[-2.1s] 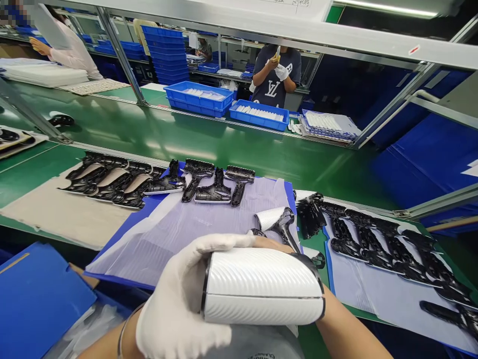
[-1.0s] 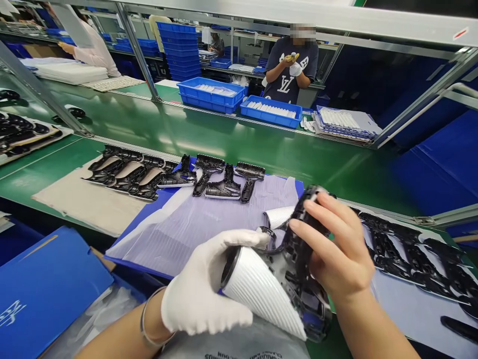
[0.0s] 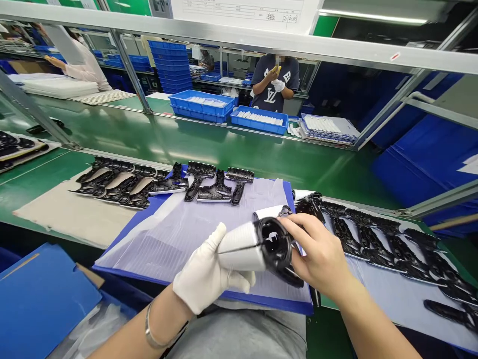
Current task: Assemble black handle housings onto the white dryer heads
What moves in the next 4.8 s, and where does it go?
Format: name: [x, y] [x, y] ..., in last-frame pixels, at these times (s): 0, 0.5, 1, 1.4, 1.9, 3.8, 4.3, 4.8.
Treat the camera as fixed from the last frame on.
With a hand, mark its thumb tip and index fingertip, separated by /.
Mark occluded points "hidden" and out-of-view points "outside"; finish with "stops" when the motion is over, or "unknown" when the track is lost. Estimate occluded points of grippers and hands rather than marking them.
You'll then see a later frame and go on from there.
white and black dryer housing: [261, 245] [302, 150] [278, 154] [247, 151] stops
black and white dryer half shell: [216, 189] [216, 189] [216, 189] [216, 189] [222, 193] [245, 233] [250, 245] [255, 256]
black and white dryer half shell: [239, 181] [239, 181] [239, 181] [239, 181] [239, 181] [293, 229] [289, 254] [278, 263]
left hand: [228, 222]/[258, 245] [235, 259]/[243, 244] [238, 255]/[243, 252] [238, 250]/[242, 250] [235, 187]/[230, 187] [245, 229]/[246, 210] unknown
right hand: [287, 236]/[277, 222] [299, 166]/[301, 168] [276, 167]/[278, 166] [280, 158]/[283, 157] [298, 227]/[295, 225] [272, 236]/[264, 215] [279, 258]/[271, 232] [275, 285]/[262, 251]

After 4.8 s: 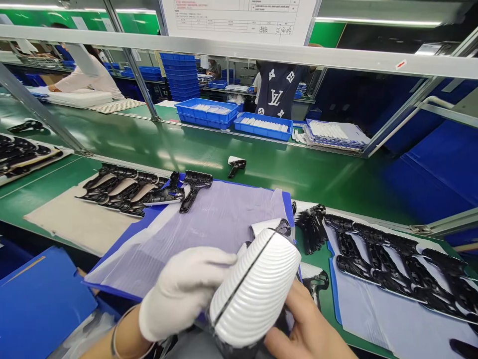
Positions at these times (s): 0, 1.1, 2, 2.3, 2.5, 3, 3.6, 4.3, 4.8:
black and white dryer half shell: [243, 282] [197, 273] [194, 266] [213, 252] [225, 255] [240, 273] [246, 293] [254, 325] [245, 310]
black and white dryer half shell: [265, 294] [221, 270] [219, 255] [225, 230] [231, 233] [244, 242] [255, 262] [263, 292] [265, 295]
left hand: [225, 284]/[237, 281] [204, 256]/[221, 239] [198, 279]/[207, 226] [215, 290]/[206, 225] [213, 299]/[204, 229] [224, 322]/[205, 238] [231, 315]/[212, 249] [233, 357]/[224, 255] outside/[230, 257]

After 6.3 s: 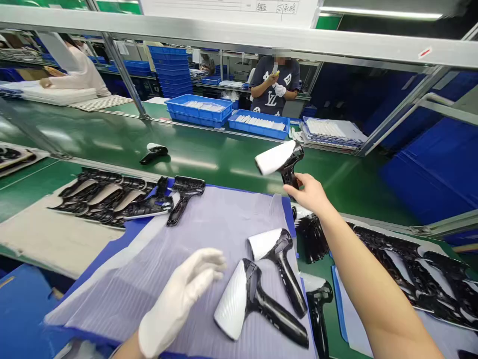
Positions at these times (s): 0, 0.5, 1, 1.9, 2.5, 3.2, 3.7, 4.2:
black and white dryer half shell: [282, 161] [282, 171] [229, 180] stops
black and white dryer half shell: [149, 205] [149, 205] [149, 205] [132, 195] [136, 217] [234, 358] [232, 345] [248, 332]
black and white dryer half shell: [184, 193] [184, 193] [184, 193] [185, 188] [253, 208] [278, 340] [269, 342] [281, 351]
right hand: [284, 187]/[287, 182] [279, 184]/[283, 184] [264, 170]/[265, 165] [166, 206]/[174, 201] [237, 234]/[238, 223] [254, 349]/[248, 316] [253, 346]/[239, 322] outside/[232, 340]

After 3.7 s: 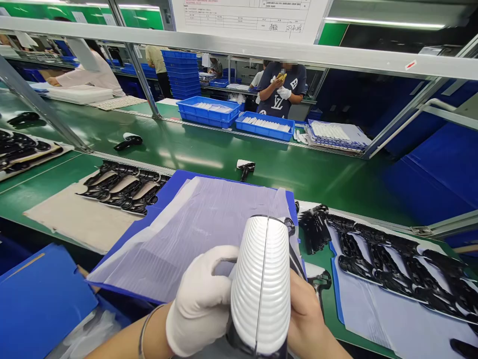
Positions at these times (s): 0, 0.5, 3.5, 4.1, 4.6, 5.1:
black and white dryer half shell: [248, 284] [258, 284] [226, 253] [243, 260] [244, 278] [252, 295]
black and white dryer half shell: [276, 286] [285, 299] hidden hidden [243, 246] [254, 262]
right hand: [263, 293]/[254, 268] [258, 320]/[247, 286] unknown

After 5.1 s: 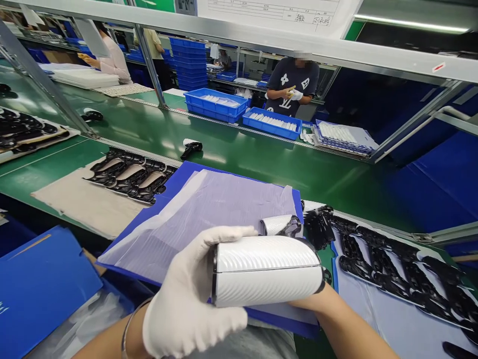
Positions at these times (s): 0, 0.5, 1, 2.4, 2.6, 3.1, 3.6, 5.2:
black and white dryer half shell: [267, 285] [273, 297] [268, 307] [271, 289] hidden hidden hidden hidden
black and white dryer half shell: [267, 254] [275, 266] [270, 275] [279, 273] [275, 238] [292, 164] [286, 167] [274, 171]
white dryer with glossy black handle: [282, 226] [282, 226] [282, 226] [282, 226] [282, 226] [282, 226] [282, 226] [338, 292]
left hand: [258, 321]/[244, 235] [259, 331]/[245, 238] [258, 322]/[249, 239] [259, 275]/[259, 232] [238, 221]/[258, 229] unknown

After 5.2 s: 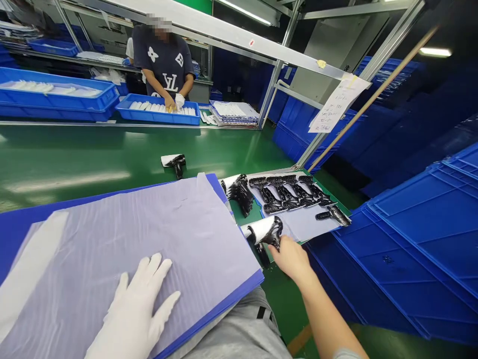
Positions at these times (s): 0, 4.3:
left hand: [171, 288]/[168, 263] outside/[36, 336]
right hand: [272, 244]/[279, 245] [228, 256]/[236, 254]

